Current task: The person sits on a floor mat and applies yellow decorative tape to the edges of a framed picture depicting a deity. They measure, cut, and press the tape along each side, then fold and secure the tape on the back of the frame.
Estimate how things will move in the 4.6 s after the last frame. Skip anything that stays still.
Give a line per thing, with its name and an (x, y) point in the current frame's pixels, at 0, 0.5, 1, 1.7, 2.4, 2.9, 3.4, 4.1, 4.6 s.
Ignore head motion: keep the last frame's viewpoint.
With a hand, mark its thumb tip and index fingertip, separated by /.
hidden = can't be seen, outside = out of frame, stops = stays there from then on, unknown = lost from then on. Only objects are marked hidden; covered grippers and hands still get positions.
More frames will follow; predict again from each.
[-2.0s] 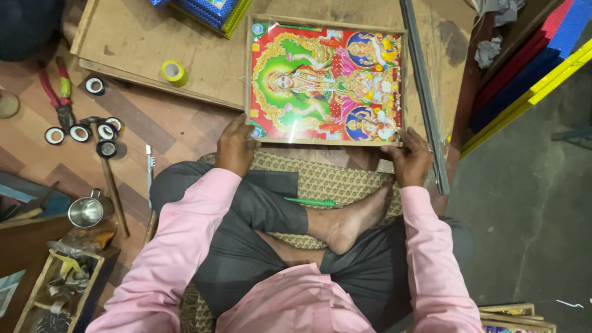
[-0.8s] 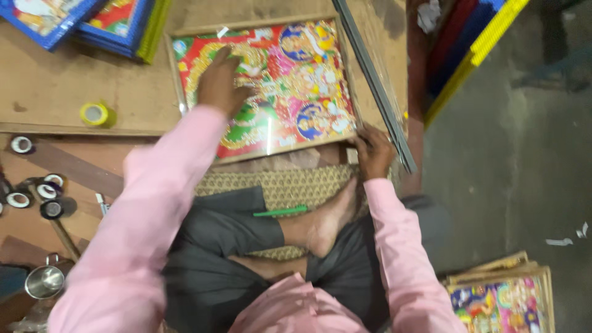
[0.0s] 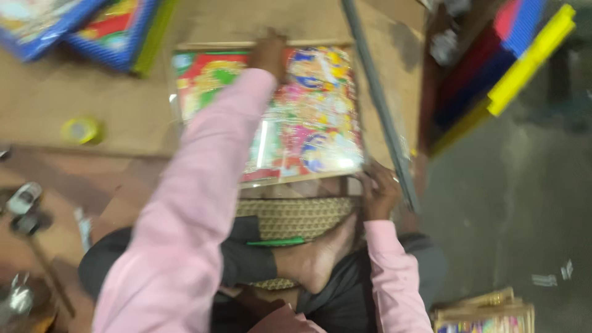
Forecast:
wood-framed deity picture with red and green background: (268, 113) (272, 113) (268, 124) (272, 125) (275, 129) (271, 133) (271, 139) (271, 139) (265, 132)
roll of yellow decorative tape: (81, 130) (81, 130) (81, 130) (81, 130) (92, 143) (200, 185) (300, 240) (253, 234) (164, 210)
left hand: (290, 77)/(289, 44) (193, 100)/(165, 79) (199, 127)/(165, 99) (201, 205)/(197, 199) (109, 165)/(66, 144) (197, 213)/(182, 198) (294, 268)/(294, 255) (270, 252)/(256, 237) (192, 218)/(171, 212)
right hand: (361, 174)/(368, 167) (357, 177)/(366, 167) (362, 186)/(367, 177) (359, 186)/(367, 177) (360, 192)/(368, 181) (358, 206)/(377, 191) (320, 256)/(315, 239) (321, 217)/(322, 215) (366, 183)/(366, 186)

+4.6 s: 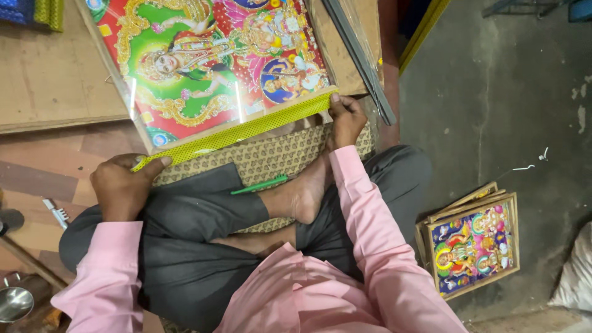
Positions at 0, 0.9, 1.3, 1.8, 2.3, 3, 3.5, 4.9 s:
roll of yellow decorative tape: (137, 166) (136, 161) (141, 162) (136, 154) (137, 154) (140, 154) (149, 167) (154, 158)
left hand: (165, 162)/(141, 162) (162, 152)/(150, 160) (164, 158)/(144, 157) (158, 148)/(139, 143) (153, 147)/(143, 141) (159, 149)/(149, 142) (159, 153)/(155, 147) (155, 154)/(144, 133)
right hand: (335, 89)/(336, 92) (340, 85)/(338, 91) (342, 84)/(339, 87) (337, 80)/(338, 87) (336, 81)/(337, 88) (339, 83)/(341, 92) (340, 84)/(344, 74) (325, 87)/(331, 80)

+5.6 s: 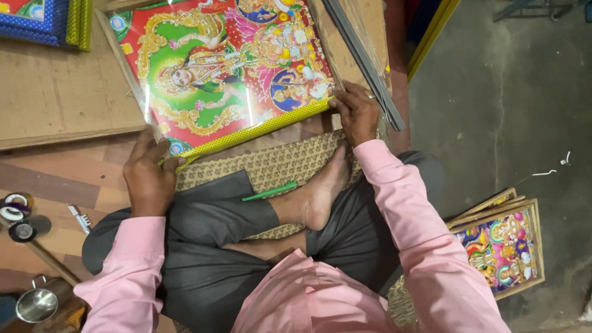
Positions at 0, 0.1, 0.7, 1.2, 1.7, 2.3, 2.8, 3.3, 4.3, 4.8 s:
roll of yellow decorative tape: (170, 163) (171, 163) (164, 162) (160, 173) (160, 173) (160, 173) (160, 173) (160, 173) hidden hidden
left hand: (181, 160)/(166, 141) (181, 160)/(166, 142) (181, 157)/(167, 145) (287, 109)/(292, 94) (302, 113)/(304, 97) (305, 116)/(304, 98) (304, 117)/(303, 99) (303, 117)/(302, 99) (184, 151)/(163, 120) (175, 151)/(160, 121)
right hand: (335, 101)/(339, 91) (334, 102)/(338, 91) (345, 105)/(357, 90) (336, 102)/(319, 104) (326, 108)/(323, 106) (322, 102)/(318, 101) (326, 94)/(353, 80) (336, 92)/(346, 78) (320, 118)/(329, 103) (319, 119)/(326, 104)

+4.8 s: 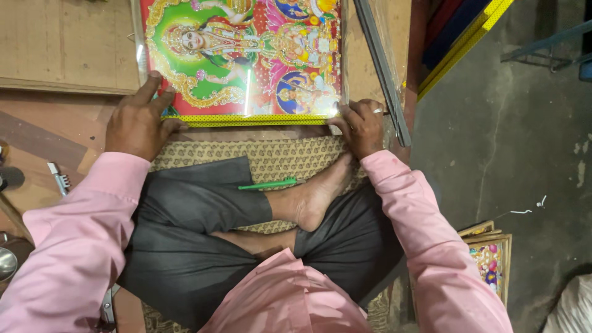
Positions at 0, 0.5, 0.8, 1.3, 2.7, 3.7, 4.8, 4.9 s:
wood-framed deity picture with red and green background: (242, 43) (242, 47) (240, 47) (235, 46) (240, 45) (242, 45) (250, 47) (254, 54)
left hand: (179, 126)/(171, 91) (172, 129)/(169, 96) (181, 129)/(171, 95) (175, 129)/(169, 92) (181, 125)/(170, 93) (170, 128)/(168, 94) (165, 103)/(155, 87) (171, 111)/(160, 100)
right hand: (331, 121)/(342, 107) (336, 124)/(341, 108) (264, 125)/(272, 76) (249, 128)/(267, 76) (237, 124)/(238, 74) (215, 122)/(208, 73) (304, 146)/(325, 129) (292, 139)/(288, 128)

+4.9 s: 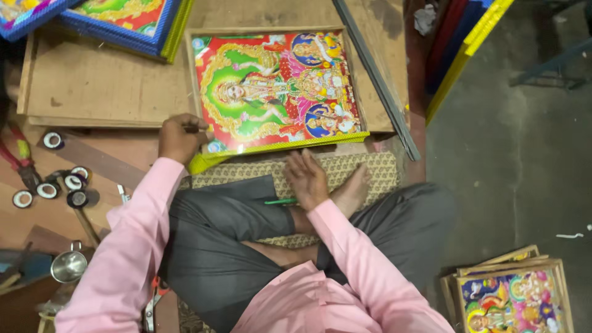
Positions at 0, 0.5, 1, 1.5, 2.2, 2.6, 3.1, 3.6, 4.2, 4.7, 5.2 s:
wood-framed deity picture with red and green background: (276, 89) (311, 122) (268, 100) (284, 135) (289, 141) (287, 135) (289, 135) (286, 130) (275, 129) (285, 140) (284, 144)
roll of yellow decorative tape: (197, 164) (257, 221) (429, 190) (419, 113) (419, 113) (419, 113) (419, 113) (419, 113) (419, 113) (419, 113) (419, 122)
left hand: (212, 136)/(203, 128) (257, 182)/(246, 178) (253, 121)/(225, 108) (285, 144)/(281, 144) (298, 124)/(284, 116) (299, 112)/(284, 116) (298, 104)/(287, 108) (239, 136)/(236, 111) (185, 123)/(193, 110) (284, 140)/(298, 115) (368, 140)/(383, 120)
right hand: (308, 154)/(306, 147) (325, 152)/(324, 137) (356, 130)/(358, 113) (315, 138)/(302, 123) (315, 135)/(323, 113) (314, 112)/(325, 117) (305, 133)/(295, 121) (297, 118)/(295, 107) (295, 119)/(295, 107) (304, 137)/(300, 107) (410, 117)/(418, 105)

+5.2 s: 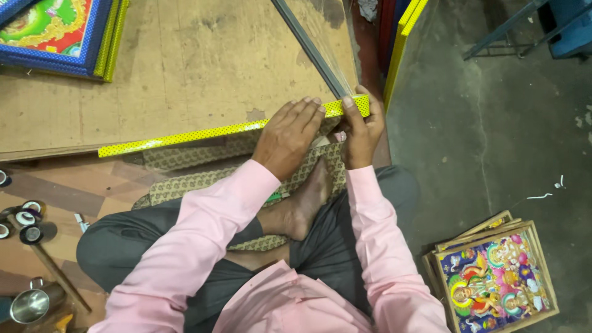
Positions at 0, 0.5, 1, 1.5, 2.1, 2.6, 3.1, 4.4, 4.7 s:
wood-framed deity picture with red and green background: (227, 146) (225, 145) (225, 139) (217, 141) (181, 99) (212, 88) (215, 76) (222, 87) (220, 88)
roll of yellow decorative tape: (361, 105) (362, 109) (358, 108) (349, 104) (361, 95) (314, 156) (288, 151) (209, 181) (166, 179)
left hand: (307, 131)/(318, 108) (341, 120)/(345, 105) (331, 117)/(331, 113) (124, 149)/(109, 141) (88, 140)/(52, 136) (184, 152)/(184, 145) (173, 126)/(154, 126) (223, 189)/(212, 183) (177, 175)/(157, 170)
right hand: (350, 101)/(358, 89) (356, 102)/(355, 101) (350, 105)/(367, 95) (339, 100)/(359, 76) (274, 92)/(274, 73) (294, 102)/(286, 105) (287, 120)/(279, 121) (293, 126)/(289, 127) (294, 123)/(289, 124)

